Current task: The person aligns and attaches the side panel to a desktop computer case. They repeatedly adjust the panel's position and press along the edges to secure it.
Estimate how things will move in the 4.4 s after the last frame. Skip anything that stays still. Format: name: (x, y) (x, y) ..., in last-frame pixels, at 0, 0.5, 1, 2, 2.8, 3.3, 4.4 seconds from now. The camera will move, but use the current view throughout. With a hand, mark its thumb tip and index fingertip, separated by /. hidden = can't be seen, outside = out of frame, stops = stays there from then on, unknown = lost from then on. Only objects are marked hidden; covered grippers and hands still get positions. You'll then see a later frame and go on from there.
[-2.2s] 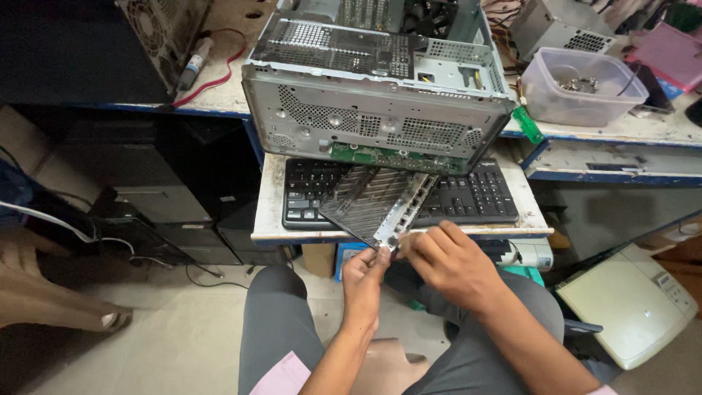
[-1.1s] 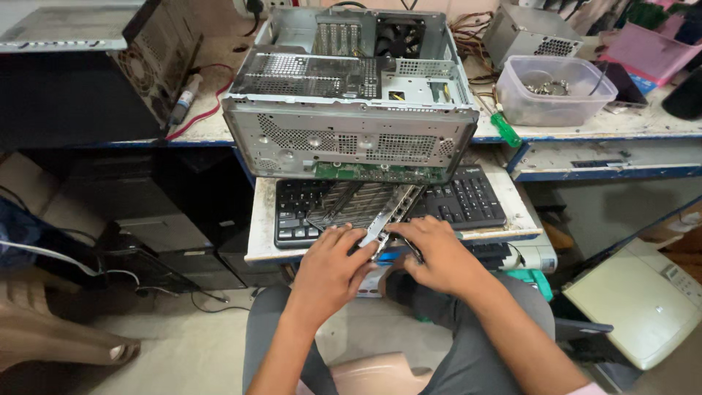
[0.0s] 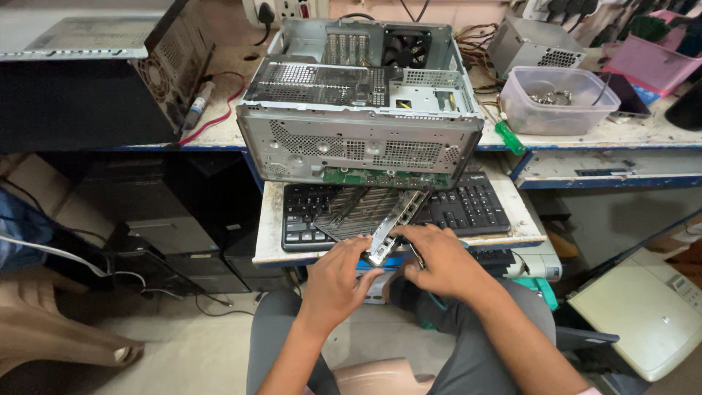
black plastic case panel: (367, 221) (379, 211) (361, 218) (378, 223) (385, 212) (385, 220) (344, 252)
teal-handled cutting pliers: (420, 261) (394, 241) (362, 242) (454, 214) (452, 203) hidden (453, 243)
left hand: (381, 272)/(368, 242) (372, 246)/(360, 203) (360, 237)/(349, 194) (369, 240)/(346, 203) (374, 224)/(352, 198) (343, 271)/(346, 218) (257, 184)/(262, 191)
right hand: (409, 273)/(394, 231) (385, 253)/(379, 222) (346, 225)/(352, 204) (456, 210)/(462, 187) (455, 204)/(466, 183) (432, 226)/(451, 217) (417, 308)/(392, 294)

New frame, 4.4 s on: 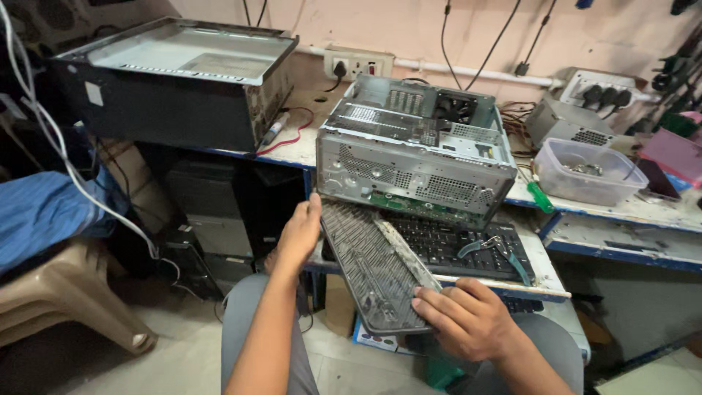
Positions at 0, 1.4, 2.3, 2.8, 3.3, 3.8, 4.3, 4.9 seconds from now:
black plastic case panel: (376, 267) (391, 232) (393, 234) (395, 219) (402, 193) (398, 205) (396, 234) (412, 184)
left hand: (314, 197)/(313, 206) (301, 220)/(326, 194) (309, 226)/(328, 199) (311, 205)/(333, 188) (334, 194)/(330, 186) (334, 204)/(324, 187) (333, 199)/(314, 185) (341, 202)/(321, 180)
right hand: (437, 319)/(419, 298) (484, 267)/(468, 239) (488, 248)/(480, 231) (486, 244)/(485, 233) (477, 235)/(488, 236) (480, 240)/(490, 240) (489, 251)/(486, 235) (488, 230)/(496, 224)

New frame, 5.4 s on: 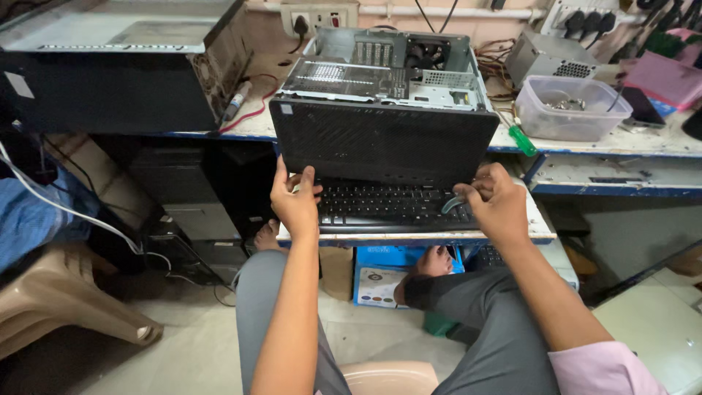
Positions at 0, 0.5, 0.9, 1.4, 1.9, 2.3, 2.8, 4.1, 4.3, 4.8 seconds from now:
left hand: (312, 170)/(283, 153) (306, 174)/(284, 154) (304, 174)/(280, 154) (304, 173)/(282, 159) (306, 171)/(284, 159) (305, 170)/(283, 154) (308, 170)/(318, 176) (330, 174)/(336, 178) stops
right hand: (464, 187)/(476, 178) (463, 188)/(475, 183) (464, 187)/(474, 185) (460, 189)/(475, 186) (463, 189)/(476, 188) (462, 189)/(476, 181) (460, 190)/(476, 179) (460, 187)/(477, 177) (454, 186)/(494, 161) (415, 184)/(421, 127)

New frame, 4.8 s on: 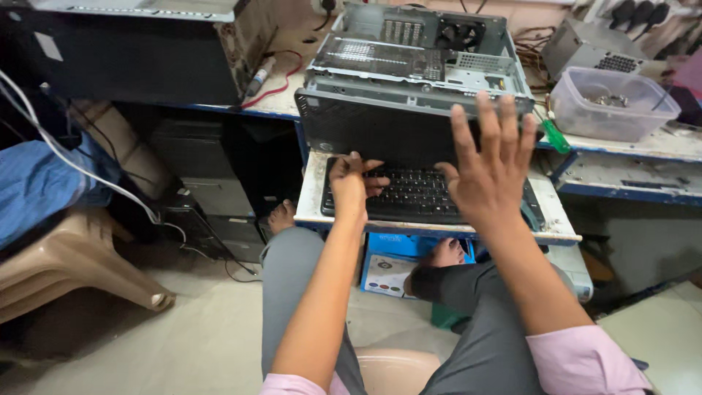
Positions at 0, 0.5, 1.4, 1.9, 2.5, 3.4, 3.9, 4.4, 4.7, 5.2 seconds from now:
black plastic case panel: (411, 133) (417, 122) (415, 126) (412, 128) (416, 120) (419, 115) stops
left hand: (353, 152)/(364, 161) (356, 151)/(368, 160) (352, 152)/(377, 163) (352, 154)/(382, 166) (346, 151)/(310, 135) (322, 144)/(316, 126) (321, 144)/(317, 128) (321, 143)/(318, 134) (328, 143)/(326, 140) (328, 144)/(332, 144)
right hand: (441, 169)/(457, 108) (434, 163)/(435, 95) (436, 169)/(412, 111) (439, 178)/(417, 109) (434, 181)/(415, 103) (418, 138)/(442, 78) (420, 134)/(445, 78) (435, 106)/(441, 83) (440, 100)/(445, 85) (445, 81)/(447, 82)

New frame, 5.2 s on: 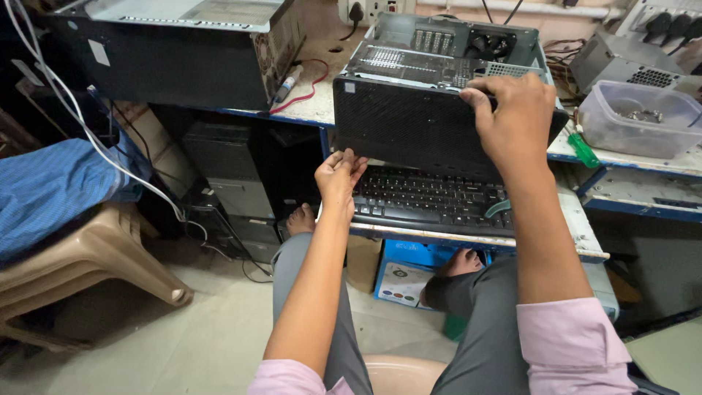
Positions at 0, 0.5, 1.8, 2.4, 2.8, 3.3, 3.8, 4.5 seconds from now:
black plastic case panel: (444, 127) (442, 124) (436, 133) (430, 140) (411, 133) (391, 132) (393, 128) (372, 116)
open desktop computer case: (448, 79) (448, 79) (445, 88) (436, 96) (428, 96) (431, 103) (432, 102) (427, 97)
left hand: (350, 150)/(353, 151) (347, 141)/(328, 115) (345, 77)/(350, 63) (349, 123)/(313, 102) (379, 146)/(331, 102) (427, 197)/(389, 117) (435, 207)/(398, 127) (427, 196)/(392, 143)
right hand: (470, 92)/(471, 93) (463, 92)/(472, 95) (520, 116)/(527, 100) (515, 152)/(562, 111) (476, 193)/(497, 168) (446, 197)/(458, 178) (454, 191)/(463, 184) (537, 87)/(541, 90)

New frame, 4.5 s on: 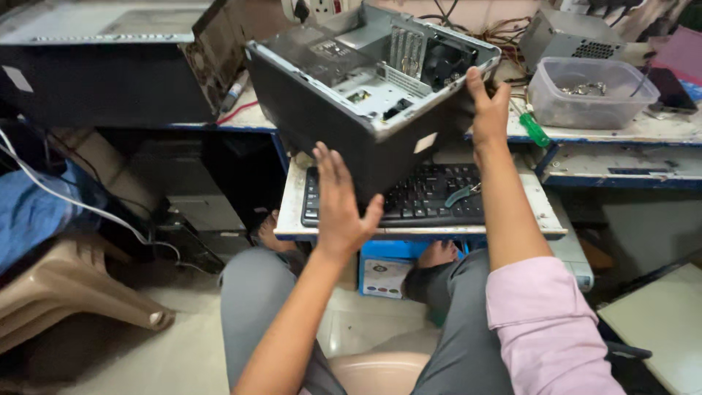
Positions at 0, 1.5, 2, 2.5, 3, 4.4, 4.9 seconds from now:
black plastic case panel: (316, 123) (304, 127) (303, 123) (302, 123) (300, 122) (299, 128) (296, 126)
left hand: (380, 196)/(333, 149) (338, 197)/(347, 204) (337, 196)/(346, 205) (338, 197)/(349, 204) (340, 200)/(346, 203) (339, 201)/(321, 175) (341, 202)/(323, 174)
right hand: (476, 73)/(484, 75) (326, 155)/(345, 115) (347, 133)/(347, 113) (327, 154)/(343, 118) (297, 105)/(320, 74) (318, 166)/(334, 116) (319, 169)/(332, 115)

